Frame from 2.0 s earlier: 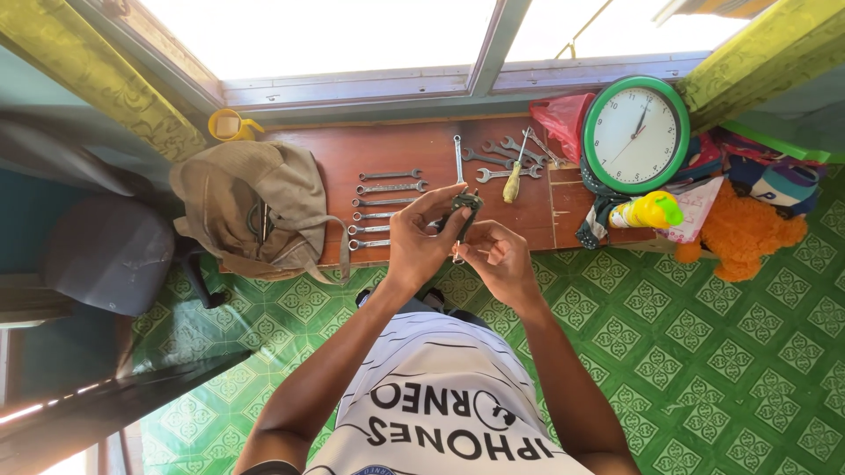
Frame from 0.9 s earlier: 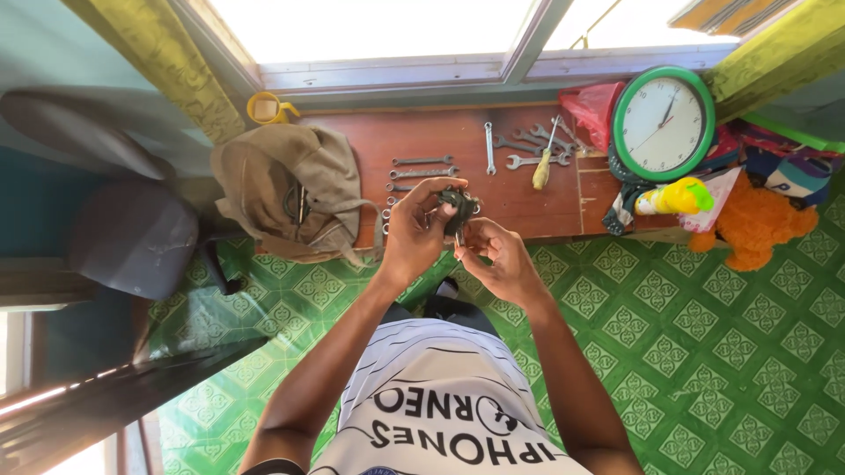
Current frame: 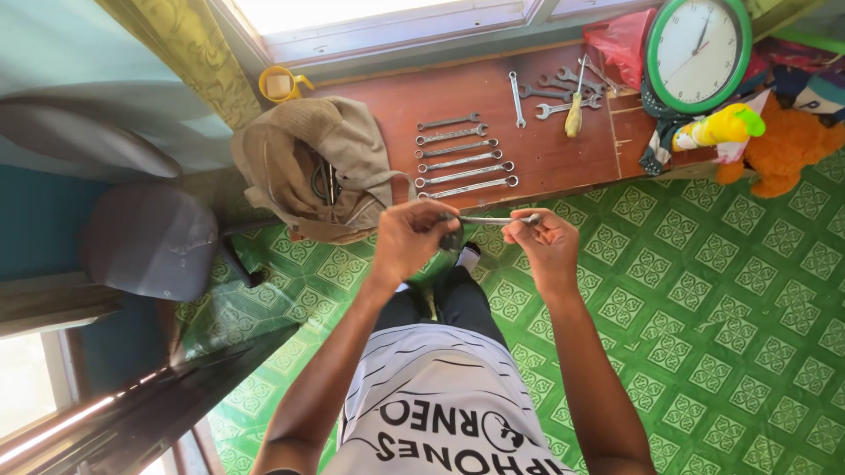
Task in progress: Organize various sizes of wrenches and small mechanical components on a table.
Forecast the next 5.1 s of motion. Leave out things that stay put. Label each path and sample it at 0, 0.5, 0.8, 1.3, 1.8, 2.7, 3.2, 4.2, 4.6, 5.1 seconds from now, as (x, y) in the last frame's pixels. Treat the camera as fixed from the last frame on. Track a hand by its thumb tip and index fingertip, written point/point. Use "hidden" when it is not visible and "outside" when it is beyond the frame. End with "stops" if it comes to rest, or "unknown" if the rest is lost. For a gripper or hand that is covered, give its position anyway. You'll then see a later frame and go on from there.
small silver combination wrench: (491, 220) (522, 185) (478, 171) (459, 192) (470, 162) (472, 100) (448, 99) (440, 104) stops
dark polka-dot cloth: (449, 235) (396, 198) (380, 174) (361, 167) stops
left hand: (454, 225)/(456, 213) (392, 192)/(390, 178) (375, 176)/(370, 160) (426, 188)/(425, 166) (466, 146)/(466, 136) (443, 84)/(437, 86) (423, 88)/(420, 90) (412, 93)/(411, 97) (414, 100)/(411, 100) (414, 100)/(411, 100)
right hand: (515, 225)/(514, 215) (543, 186)/(540, 181) (505, 172)/(498, 169) (468, 178)/(466, 176) (478, 171)/(479, 163) (516, 83)/(512, 78) (479, 79)/(479, 78) (466, 85)/(466, 82) stops

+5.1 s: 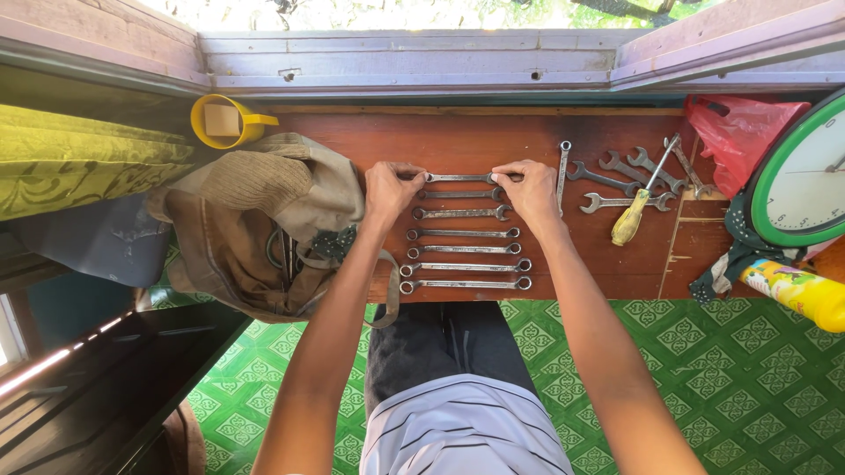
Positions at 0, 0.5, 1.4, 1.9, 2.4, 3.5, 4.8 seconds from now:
shiny silver combination wrench: (562, 177) (562, 177) (562, 177) (562, 177) (562, 177) (556, 187) (398, 265)
left hand: (423, 174)/(420, 169) (423, 175)/(420, 170) (419, 170)/(418, 167) (417, 170)/(418, 181) (474, 229)/(474, 222) (491, 269)/(491, 259) (357, 276)/(339, 251)
right hand: (494, 176)/(495, 169) (493, 177)/(494, 169) (494, 175)/(496, 167) (511, 181)/(509, 185) (550, 219)/(557, 210) (563, 210)/(561, 206) (394, 301)/(392, 295)

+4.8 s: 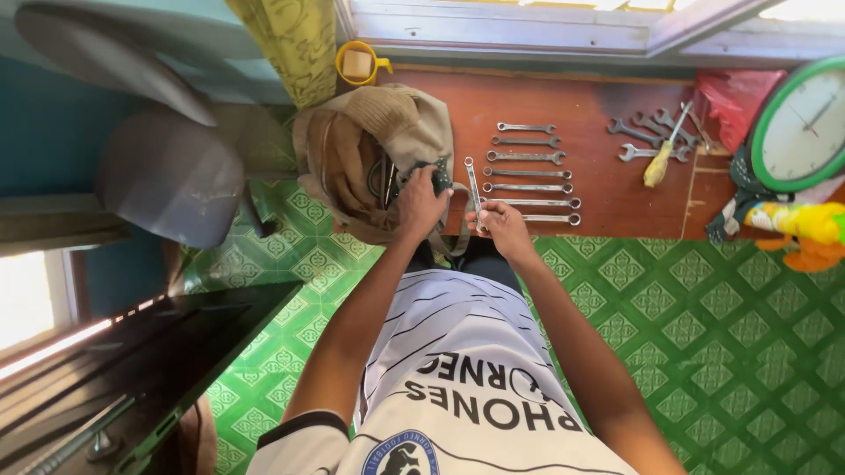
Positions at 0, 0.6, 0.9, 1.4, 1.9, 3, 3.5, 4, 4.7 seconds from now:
dark polka-dot cloth: (434, 177) (456, 187) (476, 186) (536, 206) (631, 177) (645, 169) (578, 166) (568, 187) (569, 220)
shiny silver combination wrench: (475, 194) (515, 200) (526, 217) (624, 217) (716, 188) (714, 175) (642, 177) (622, 193) (632, 210)
left hand: (450, 191)/(435, 169) (460, 192)/(453, 189) (503, 189)/(495, 176) (584, 208)/(574, 215) (690, 189)/(715, 154) (674, 199)/(711, 149) (626, 181)/(626, 151) (622, 209)/(625, 189) (600, 218)/(605, 197)
right hand: (482, 212)/(478, 210) (527, 218)/(519, 210) (531, 219)/(522, 214) (612, 216)/(613, 198) (673, 180)/(669, 171) (697, 181)/(675, 179) (641, 189)/(618, 195) (623, 210)/(608, 218) (643, 186)/(663, 161)

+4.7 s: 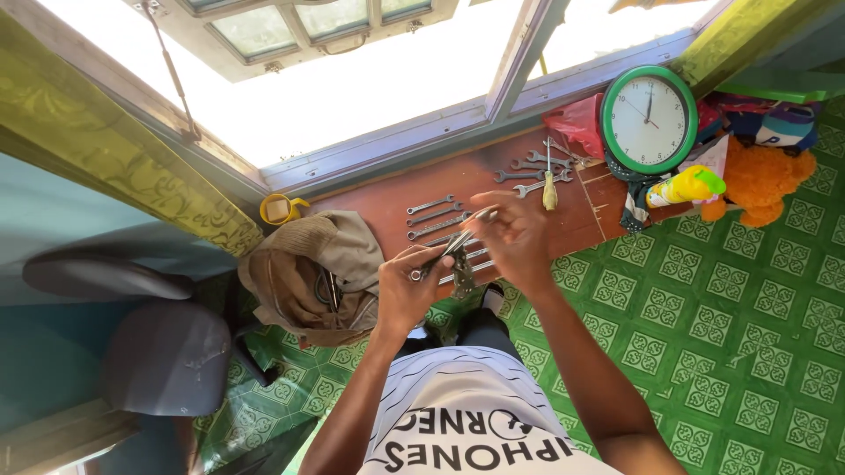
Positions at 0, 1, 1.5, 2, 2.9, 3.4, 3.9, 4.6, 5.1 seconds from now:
dark polka-dot cloth: (456, 268) (434, 241) (432, 250) (440, 241) (420, 260) (430, 249) (461, 256) (468, 242) (491, 228)
shiny silver combination wrench: (453, 245) (434, 249) (433, 254) (459, 251) (452, 277) (457, 257) (460, 251) (470, 254) (495, 240)
left hand: (449, 260)/(447, 242) (430, 254)/(428, 249) (426, 242)/(417, 218) (435, 249)/(429, 228) (444, 239)/(426, 262) (444, 241)/(436, 241) (465, 254)/(464, 243) (462, 248)/(454, 228) (484, 231)/(475, 213)
right hand: (471, 224)/(476, 201) (441, 265)/(442, 222) (453, 277)/(442, 264) (491, 253)/(480, 248) (467, 280)/(458, 273) (473, 263)/(464, 266) (474, 263)/(462, 267) (474, 266)/(463, 264) (491, 252)/(484, 261)

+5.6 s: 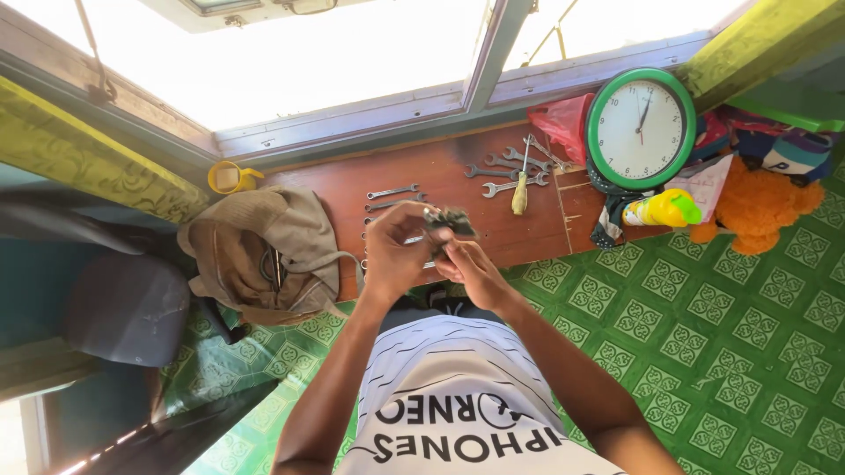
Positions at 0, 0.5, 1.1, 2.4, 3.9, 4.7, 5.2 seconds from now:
dark polka-dot cloth: (452, 223) (451, 227) (434, 210) (374, 189) (340, 236) (300, 236) (300, 268)
shiny silver combination wrench: (444, 232) (447, 234) (439, 237) (369, 196) (346, 231) (289, 210) (319, 227)
left hand: (445, 230)/(438, 214) (443, 232)/(436, 213) (431, 216)/(427, 202) (363, 195)/(357, 179) (335, 241)/(327, 227) (280, 235)/(293, 226) (299, 264)/(304, 250)
right hand: (452, 243)/(459, 270) (462, 241)/(453, 268) (456, 236)/(452, 267) (400, 220)/(385, 229) (349, 229)/(354, 252) (333, 222)/(323, 231) (324, 224)/(318, 218)

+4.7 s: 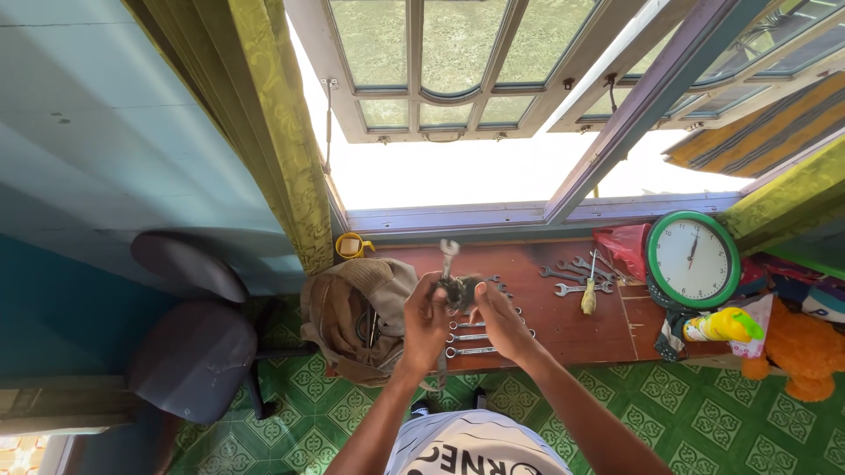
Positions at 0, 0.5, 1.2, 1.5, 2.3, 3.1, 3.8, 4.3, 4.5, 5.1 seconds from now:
dark polka-dot cloth: (459, 292) (461, 317) (463, 312) (452, 315) (435, 329) (449, 322) (430, 345) stops
shiny silver combination wrench: (448, 270) (482, 285) (477, 275) (468, 282) (509, 288) (485, 302) (469, 314) (482, 315) (480, 317) (475, 307)
left hand: (445, 288)/(454, 282) (463, 312)/(464, 302) (453, 307)/(462, 309) (444, 317)/(448, 311) (434, 326)/(446, 301) (445, 338)/(454, 296) (432, 321)/(436, 316) (444, 333)/(445, 327) (446, 341)/(441, 336) (432, 328)/(436, 325)
right hand: (481, 286)/(459, 294) (488, 283)/(478, 279) (477, 283)/(483, 270) (461, 295)/(460, 286) (505, 296)/(511, 280) (478, 308)/(479, 296) (457, 321)/(449, 308) (467, 321)/(465, 316) (463, 326)/(463, 313) (457, 321)/(462, 306)

